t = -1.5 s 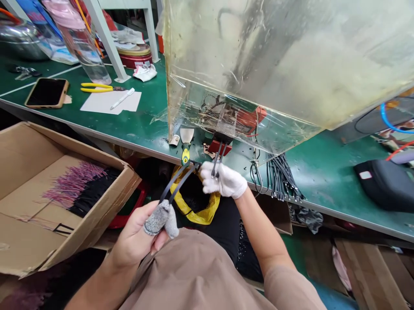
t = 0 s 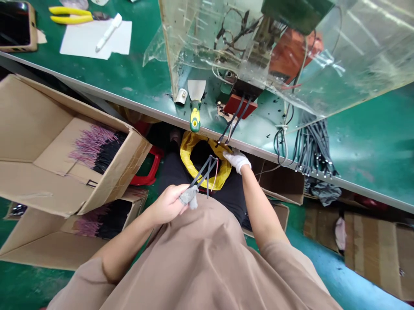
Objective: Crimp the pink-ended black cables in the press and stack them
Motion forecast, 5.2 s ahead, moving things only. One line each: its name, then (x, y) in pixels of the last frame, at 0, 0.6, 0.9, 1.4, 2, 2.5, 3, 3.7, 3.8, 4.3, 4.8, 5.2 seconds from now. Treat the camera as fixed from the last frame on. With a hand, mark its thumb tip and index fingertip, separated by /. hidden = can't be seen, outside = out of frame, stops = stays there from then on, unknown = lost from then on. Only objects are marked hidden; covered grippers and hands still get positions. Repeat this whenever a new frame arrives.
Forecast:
pair of black cables with pink ends: (202, 175) (215, 180) (219, 204) (192, 115) (217, 116) (192, 165) (190, 186) (181, 177) (185, 178) (183, 184) (170, 184) (183, 179)
pair of black cables with pink ends: (234, 121) (234, 121) (234, 121) (234, 121) (238, 114) (219, 161) (227, 177) (206, 174) (206, 175) (204, 178) (199, 173) (199, 176)
left hand: (193, 197)/(190, 209) (207, 195)/(207, 201) (204, 214)/(200, 226) (229, 130)/(222, 121) (228, 143)/(226, 156) (212, 182)/(203, 197) (209, 206)/(200, 223) (201, 192)/(196, 206) (201, 194)/(194, 207) (193, 202)/(184, 217) (191, 197)/(191, 204) (197, 192)/(196, 199)

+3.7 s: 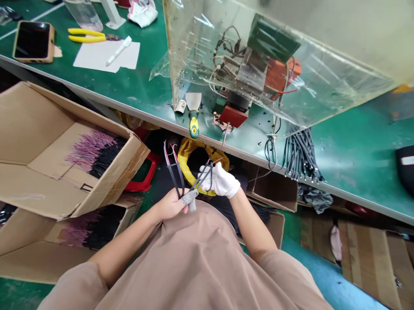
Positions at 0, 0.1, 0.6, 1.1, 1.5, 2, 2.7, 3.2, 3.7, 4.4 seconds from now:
pair of black cables with pink ends: (178, 181) (181, 182) (179, 188) (167, 188) (180, 184) (191, 183) (169, 174) (162, 170) (145, 159) (129, 161)
pair of black cables with pink ends: (202, 178) (202, 180) (200, 183) (195, 178) (195, 180) (201, 182) (183, 172) (175, 166) (167, 154) (150, 151)
pair of black cables with pink ends: hidden hidden hidden hidden hidden hidden hidden (335, 133) (234, 154) (224, 135)
left hand: (197, 195)/(192, 210) (196, 198)/(189, 212) (189, 205)/(179, 221) (187, 201)/(187, 209) (193, 197)/(191, 204) (194, 198)/(190, 208) (185, 191)/(187, 193) (180, 186)/(185, 186) (179, 189)/(191, 189) (168, 185)/(179, 184)
right hand: (213, 160)/(202, 170) (215, 155)/(205, 160) (219, 153)/(218, 154) (215, 160)/(217, 162) (204, 167)/(197, 166) (222, 156)/(216, 156) unknown

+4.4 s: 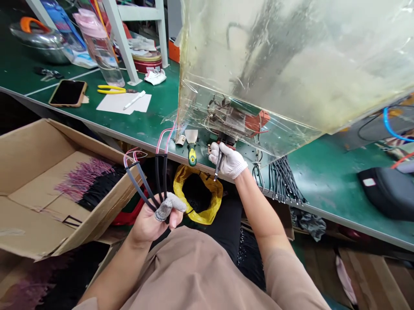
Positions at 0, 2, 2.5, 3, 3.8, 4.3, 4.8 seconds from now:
pair of black cables with pink ends: (142, 187) hidden hidden (177, 169) (205, 159) (110, 174) (115, 173)
pair of black cables with pink ends: (161, 178) hidden hidden hidden (212, 157) (130, 164) (131, 160)
pair of black cables with pink ends: (218, 164) (217, 159) (217, 159) (217, 159) (221, 158) (167, 166) (164, 166)
pair of black cables with pink ends: hidden hidden hidden (304, 176) (268, 158) (219, 174) (218, 164)
right hand: (219, 143)/(216, 144) (279, 170)/(279, 172) unknown

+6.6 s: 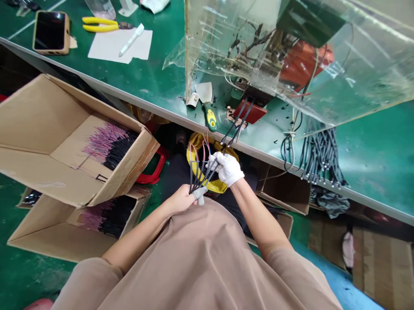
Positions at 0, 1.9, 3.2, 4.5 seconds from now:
pair of black cables with pink ends: (193, 178) (151, 164) (193, 167) (185, 166)
pair of black cables with pink ends: (198, 175) (163, 160) (204, 161) (190, 163)
pair of black cables with pink ends: (208, 174) (183, 155) (211, 159) (198, 160)
pair of black cables with pink ends: (237, 124) (237, 124) (226, 159) (209, 157)
left hand: (206, 190)/(200, 204) (185, 187)/(191, 187) (222, 178)/(212, 195) (210, 176)/(214, 174)

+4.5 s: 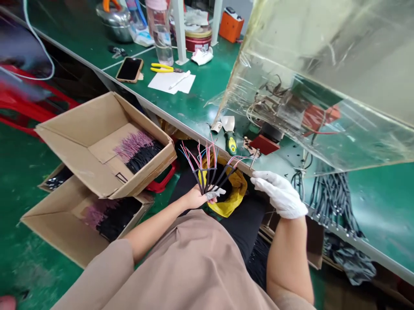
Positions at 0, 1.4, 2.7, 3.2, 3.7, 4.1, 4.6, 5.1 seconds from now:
pair of black cables with pink ends: (199, 180) (147, 148) hidden hidden hidden hidden hidden hidden
pair of black cables: hidden hidden hidden hidden hidden (394, 209) (363, 206) (375, 211)
scraper with yellow-green handle: (230, 135) (230, 135) (230, 135) (230, 135) (230, 135) (229, 133) (219, 139) (270, 159)
left hand: (220, 194)/(223, 194) (176, 152)/(177, 156) unknown

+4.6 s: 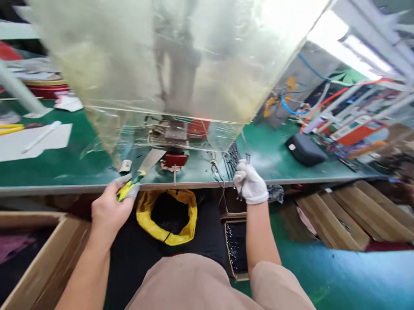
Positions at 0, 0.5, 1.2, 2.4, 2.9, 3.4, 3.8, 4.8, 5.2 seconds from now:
pair of black cables: (245, 168) (240, 173) hidden (175, 172) (176, 174) (172, 170) stops
scraper with yellow-green handle: (139, 176) (190, 168) (140, 182) (137, 175) stops
left hand: (136, 185)/(131, 177) (181, 177)/(181, 168) (131, 198)/(129, 187) (122, 223)/(136, 194) unknown
right hand: (245, 166)/(245, 162) (236, 176)/(231, 165) unknown

